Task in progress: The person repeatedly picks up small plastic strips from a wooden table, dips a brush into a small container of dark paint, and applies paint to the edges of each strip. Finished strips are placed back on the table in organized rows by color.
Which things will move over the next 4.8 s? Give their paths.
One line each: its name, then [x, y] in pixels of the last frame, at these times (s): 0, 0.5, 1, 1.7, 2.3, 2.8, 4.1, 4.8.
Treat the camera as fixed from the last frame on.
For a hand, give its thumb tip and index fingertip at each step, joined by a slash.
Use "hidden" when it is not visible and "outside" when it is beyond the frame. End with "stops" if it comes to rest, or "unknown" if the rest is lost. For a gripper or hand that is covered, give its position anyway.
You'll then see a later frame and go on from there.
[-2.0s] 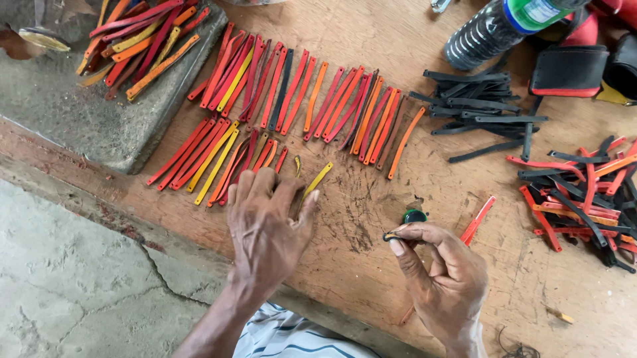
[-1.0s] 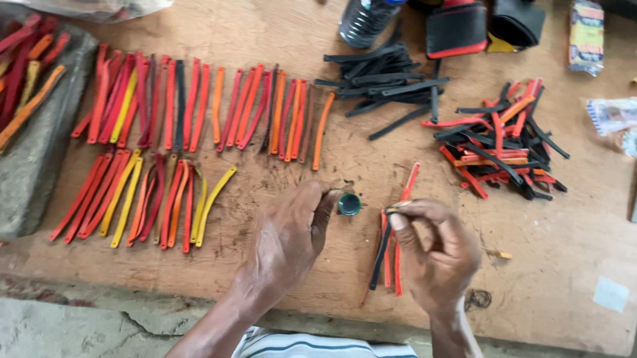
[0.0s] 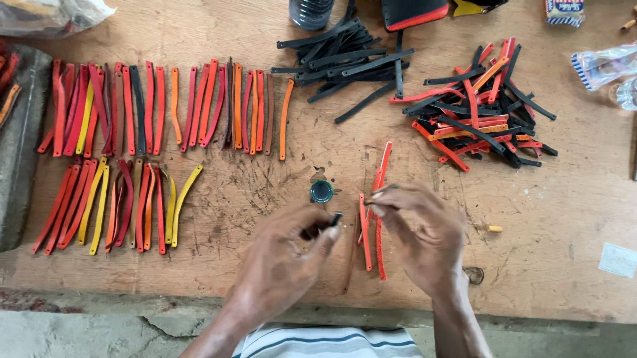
black strip: [324, 225] [279, 208] [280, 206] [310, 205] [311, 204] [298, 245] [302, 250] [296, 234]
small yellow and black paint applicator: [374, 199] [320, 191] [315, 186] [324, 194] [324, 193] [323, 190] [315, 189] [307, 206]
left hand: [335, 234]/[337, 221] [284, 218]/[286, 202] [286, 213]/[289, 204] [310, 213]/[311, 200] [309, 212]/[312, 201] [307, 212]/[311, 197] [306, 212]/[311, 202] [295, 201]/[299, 191]
right hand: [374, 206]/[376, 199] [324, 195]/[321, 178] [327, 193]/[315, 180] [329, 198]/[327, 185] [329, 200]/[331, 187] [327, 198]/[335, 186] [320, 195]/[329, 185] [310, 215]/[318, 205]

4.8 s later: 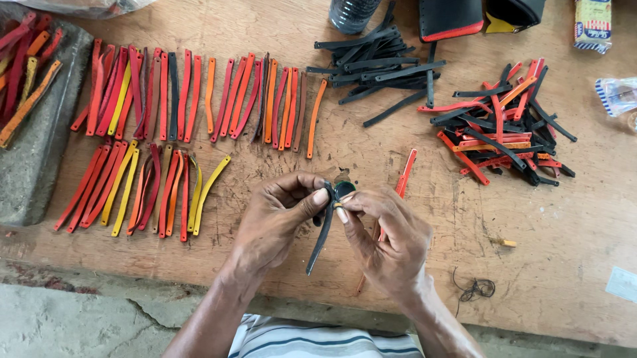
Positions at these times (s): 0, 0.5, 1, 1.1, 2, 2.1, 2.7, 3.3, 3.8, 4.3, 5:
black strip: [324, 230] [318, 220] [328, 208] [326, 205] [320, 204] [319, 205] [320, 206] [332, 205] [333, 208] [326, 196] [331, 193]
small yellow and black paint applicator: [340, 203] [348, 193] [335, 189] [334, 197] [350, 187] [350, 189] [353, 185] [344, 185] [346, 179] [334, 217] [342, 203]
left hand: [324, 197]/[327, 188] [316, 193]/[311, 181] [317, 199]/[315, 184] [316, 198]/[314, 182] [312, 201]/[311, 171] [309, 200]/[308, 172] [312, 201]/[311, 170] [324, 208]/[322, 170] [327, 214]/[328, 172] [323, 208]/[317, 155] [327, 221]/[321, 155]
right hand: [342, 211]/[352, 202] [353, 202]/[360, 192] [337, 201]/[344, 188] [335, 207]/[342, 198] [354, 193]/[353, 179] [351, 197]/[351, 182] [357, 196]/[363, 182] [348, 195]/[354, 179] [349, 189]/[359, 174] [334, 225]/[341, 216] [347, 213]/[355, 203]

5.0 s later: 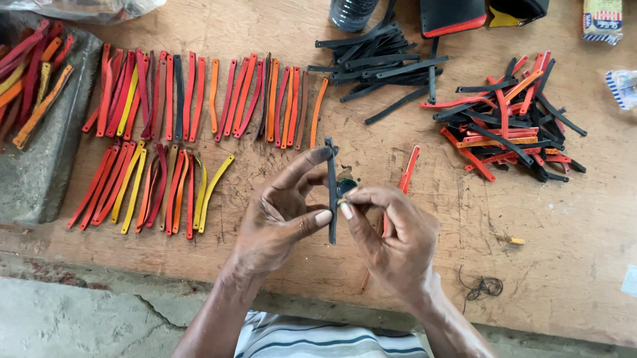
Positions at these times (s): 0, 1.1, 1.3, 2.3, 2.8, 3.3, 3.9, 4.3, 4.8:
black strip: [332, 191] [332, 186] [336, 187] [330, 172] [336, 173] [334, 172] [342, 203] [340, 206] [321, 183]
small yellow and black paint applicator: [343, 201] [346, 219] [347, 203] [352, 206] [349, 215] [355, 222] [358, 180] [360, 160] [358, 191]
left hand: [328, 219]/[323, 154] [330, 219]/[321, 146] [336, 220]/[328, 146] [334, 213]/[317, 133] [339, 215]/[324, 136] [332, 216]/[322, 134] [332, 246]/[334, 158] [328, 250]/[335, 162] [324, 229]/[309, 149]
right hand: [349, 212]/[357, 201] [349, 223]/[357, 211] [352, 216]/[361, 203] [353, 216]/[362, 202] [352, 219]/[361, 210] [358, 231]/[370, 223] [359, 192]/[370, 181] [365, 170]/[378, 154] [363, 203]/[370, 193]

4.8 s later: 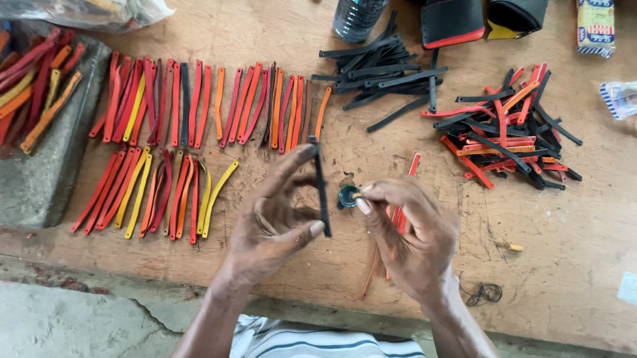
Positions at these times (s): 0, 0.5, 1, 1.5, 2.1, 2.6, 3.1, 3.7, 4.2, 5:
black strip: [321, 187] [300, 188] [290, 182] [304, 201] [324, 228] [330, 226] [337, 222] [336, 222] [306, 244] [313, 243]
small yellow and black paint applicator: [357, 195] [345, 210] [346, 207] [354, 208] [349, 219] [351, 215] [350, 219] [344, 216] [362, 196] [360, 195]
left hand: [324, 231]/[309, 153] [307, 218]/[290, 159] [273, 217]/[310, 185] [286, 212]/[305, 202] [336, 237]/[332, 226] [339, 235]/[334, 223] [336, 231]/[333, 223] [336, 233]/[335, 225] [313, 221]/[309, 206] [312, 230]/[314, 199]
right hand: [362, 207]/[369, 196] [350, 217]/[357, 204] [345, 219]/[343, 206] [357, 217]/[356, 208] [353, 227]/[358, 209] [354, 223]/[361, 207] [351, 228]/[360, 212] [346, 223]/[353, 210] [368, 200]/[369, 190] [364, 205]/[369, 193]

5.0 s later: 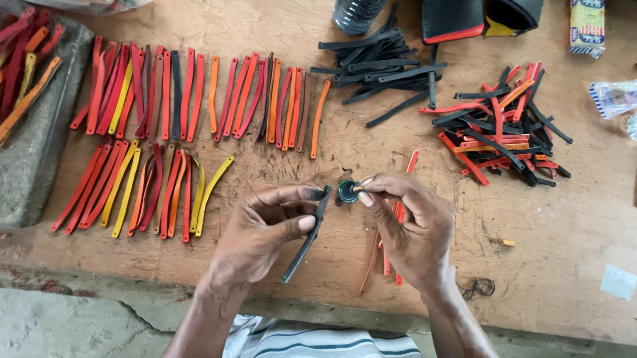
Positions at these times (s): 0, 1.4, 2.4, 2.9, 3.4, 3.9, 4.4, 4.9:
black strip: [310, 237] [330, 232] [335, 220] [335, 217] [336, 220] [329, 209] [331, 205] [330, 196]
small yellow and black paint applicator: [358, 188] [349, 197] [349, 198] [350, 204] [347, 205] [336, 225] [339, 225] [340, 230]
left hand: [308, 224]/[310, 193] [323, 214]/[325, 188] [325, 217]/[327, 186] [326, 218]/[326, 184] [327, 222]/[325, 187] [324, 220]/[322, 174] [325, 224]/[322, 172] [327, 224]/[323, 163]
right hand: [362, 198]/[368, 186] [352, 208]/[366, 198] [356, 207]/[368, 196] [358, 215]/[369, 205] [350, 215]/[362, 205] [339, 233]/[351, 224] [342, 233]/[352, 221] [346, 240]/[355, 225]

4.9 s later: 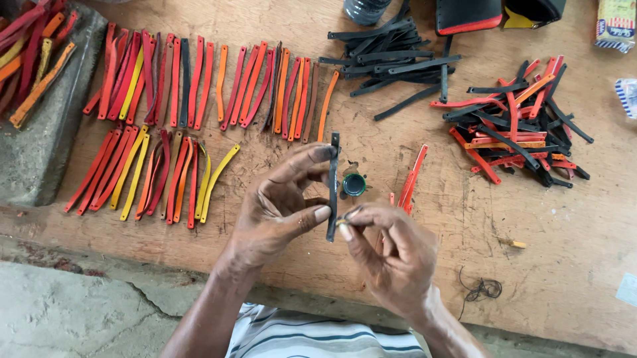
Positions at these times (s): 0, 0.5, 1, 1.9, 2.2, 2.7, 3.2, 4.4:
yellow curved strip: [211, 181] [211, 181] [211, 181] [211, 181] [211, 181] [211, 181] [211, 181] [222, 158]
black strip: [332, 187] [335, 181] [336, 183] [331, 177] [331, 183] [338, 198] [256, 189] [233, 175]
small yellow and black paint applicator: [341, 222] [343, 224] [346, 234] [356, 229] [345, 221] [350, 196] [371, 178] [339, 193]
left hand: [328, 215]/[327, 154] [330, 222]/[329, 146] [331, 224]/[330, 149] [329, 206]/[321, 140] [326, 209]/[325, 150] [336, 227]/[337, 161] [249, 211]/[257, 168] [241, 177]/[205, 134]
right hand: [347, 232]/[357, 218] [344, 236]/[354, 223] [347, 243]/[357, 230] [360, 240]/[372, 230] [349, 230]/[361, 217] [355, 205]/[369, 193] [374, 187]/[390, 175] [344, 205]/[353, 192]

